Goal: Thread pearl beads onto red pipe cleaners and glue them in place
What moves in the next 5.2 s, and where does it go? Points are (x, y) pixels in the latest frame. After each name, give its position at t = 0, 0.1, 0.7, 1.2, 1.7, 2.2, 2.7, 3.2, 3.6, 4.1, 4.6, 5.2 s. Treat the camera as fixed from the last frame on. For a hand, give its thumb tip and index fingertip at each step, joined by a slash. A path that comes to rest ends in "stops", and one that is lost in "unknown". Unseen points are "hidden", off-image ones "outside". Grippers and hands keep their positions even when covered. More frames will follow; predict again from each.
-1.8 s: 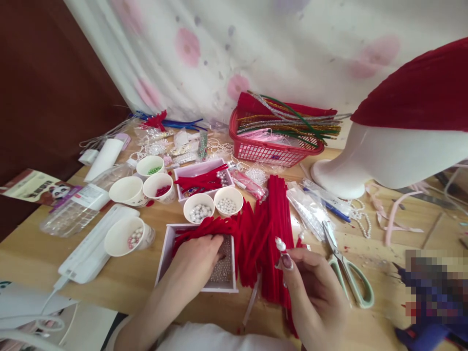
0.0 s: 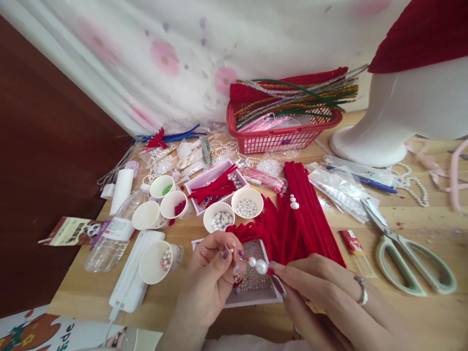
red pipe cleaner with pearls: (268, 270) (267, 269) (265, 262) (265, 260) (264, 259) (264, 258) (265, 261) (265, 261) (267, 262) (267, 260) (286, 269) (299, 272)
small pearl bead: (231, 250) (231, 246) (240, 246) (242, 246) (243, 246) (245, 248) (245, 251) (247, 251) (249, 252) (249, 252) (266, 257) hidden
left hand: (234, 246)/(232, 251) (233, 242)/(233, 249) (242, 236)/(243, 245) (244, 240)/(243, 245) (244, 242)/(243, 249) (245, 242)/(242, 248) (245, 247)/(241, 253) (248, 246)/(245, 252) (249, 246)/(246, 252) (247, 243)/(248, 252) (209, 225)/(213, 270) (273, 256)/(286, 261)
right hand: (287, 289)/(268, 271) (287, 283)/(271, 272) (282, 272)/(270, 268) (283, 273)/(269, 267) (282, 269)/(268, 263) (282, 269)/(267, 261) (283, 273)/(269, 264) (285, 274)/(269, 266) (284, 275)/(268, 267) (285, 274)/(268, 265) (308, 282)/(292, 275) (329, 280)/(300, 267)

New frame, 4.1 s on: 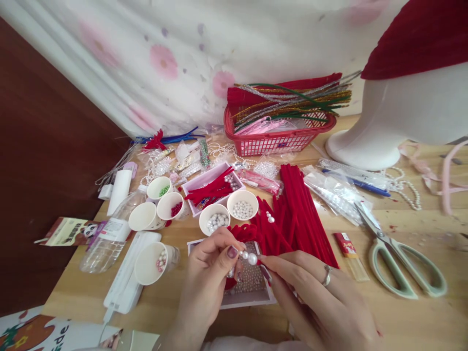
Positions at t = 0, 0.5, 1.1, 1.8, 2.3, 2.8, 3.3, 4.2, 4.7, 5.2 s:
red pipe cleaner with pearls: (258, 261) (276, 270) (288, 273) (292, 265) (304, 252) (304, 258) (302, 259) (300, 260) (296, 256) (294, 253)
small pearl bead: (241, 253) (257, 258) hidden hidden (286, 238) (286, 245) hidden hidden (278, 243) (276, 240)
left hand: (238, 244)/(240, 253) (201, 227)/(205, 271) (264, 257)/(275, 262) (259, 255)/(265, 272) (240, 254)/(222, 246) (282, 250)/(301, 239) (284, 245)/(295, 261) (283, 249)/(291, 262) (240, 246)/(256, 263) (259, 246)/(267, 245)
right hand: (276, 275)/(259, 266) (297, 283)/(281, 276) (318, 281)/(290, 268) (312, 276)/(290, 263) (320, 270)/(307, 259) (317, 272)/(304, 260) (314, 270)/(299, 260) (312, 272)/(298, 262) (312, 271)/(299, 262) (310, 269)/(297, 259)

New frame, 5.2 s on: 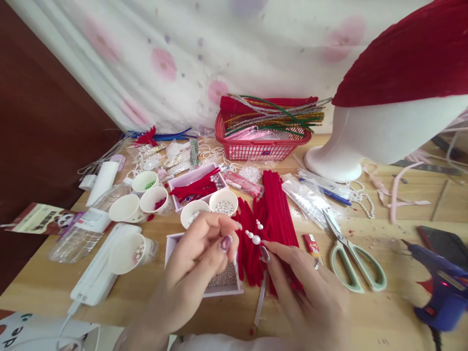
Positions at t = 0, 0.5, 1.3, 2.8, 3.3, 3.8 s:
red pipe cleaner with pearls: (260, 244) (295, 237) (289, 267) (373, 263) (310, 243) (296, 244)
red pipe cleaner with pearls: (262, 230) (262, 230) hidden (311, 257) (288, 242) (286, 247)
small pearl bead: (247, 232) (288, 221) (271, 251) (398, 247) (308, 226) (293, 225)
left hand: (227, 231)/(234, 231) (229, 244)/(231, 245) (278, 246)/(280, 249) (311, 239)/(300, 230) (305, 251)/(295, 235) (290, 250)/(297, 222)
right hand: (272, 257)/(262, 248) (297, 248)/(288, 243) (300, 279)/(289, 275) (357, 267)/(361, 267) (307, 252)/(303, 254) (295, 252)/(291, 248)

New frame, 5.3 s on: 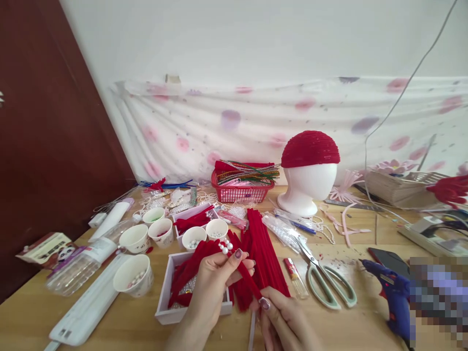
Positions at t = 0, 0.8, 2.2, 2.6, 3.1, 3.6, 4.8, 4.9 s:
red pipe cleaner with pearls: (247, 276) (200, 202) hidden hidden hidden hidden hidden hidden
red pipe cleaner with pearls: (243, 276) (199, 204) hidden hidden hidden hidden hidden hidden
folded red pipe cleaner: hidden hidden hidden hidden (250, 228) (266, 293) (286, 254) (287, 252)
left hand: (247, 250)/(250, 257) (213, 198)/(211, 193) (216, 212)/(213, 208) (254, 257)/(250, 248) (259, 242)/(254, 240) (276, 304)/(284, 309) unknown
right hand: (260, 294)/(252, 316) (283, 248)/(261, 223) (287, 280)/(276, 283) (290, 299)/(302, 330) (288, 303)/(301, 334) (280, 306)/(276, 299) (275, 250)/(269, 250) (277, 245)/(270, 248)

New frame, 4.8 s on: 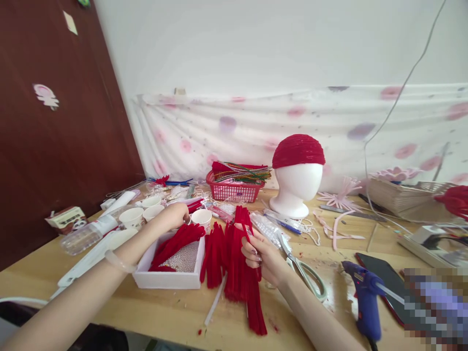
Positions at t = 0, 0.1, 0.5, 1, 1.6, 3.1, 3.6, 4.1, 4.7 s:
folded red pipe cleaner: (254, 237) (256, 236) (264, 255) (263, 278) (264, 280) (261, 275) (266, 281) (264, 283) (264, 284)
large pearl bead: hidden hidden (232, 231) (230, 236) (227, 243) (226, 254) (233, 260) stops
right hand: (244, 232)/(240, 233) (247, 228)/(241, 232) (250, 238)/(243, 247) (237, 247)/(232, 253) (234, 253)/(230, 261) (235, 252)/(225, 261) (235, 254)/(233, 277) (236, 256)/(234, 280) (236, 259)/(233, 283)

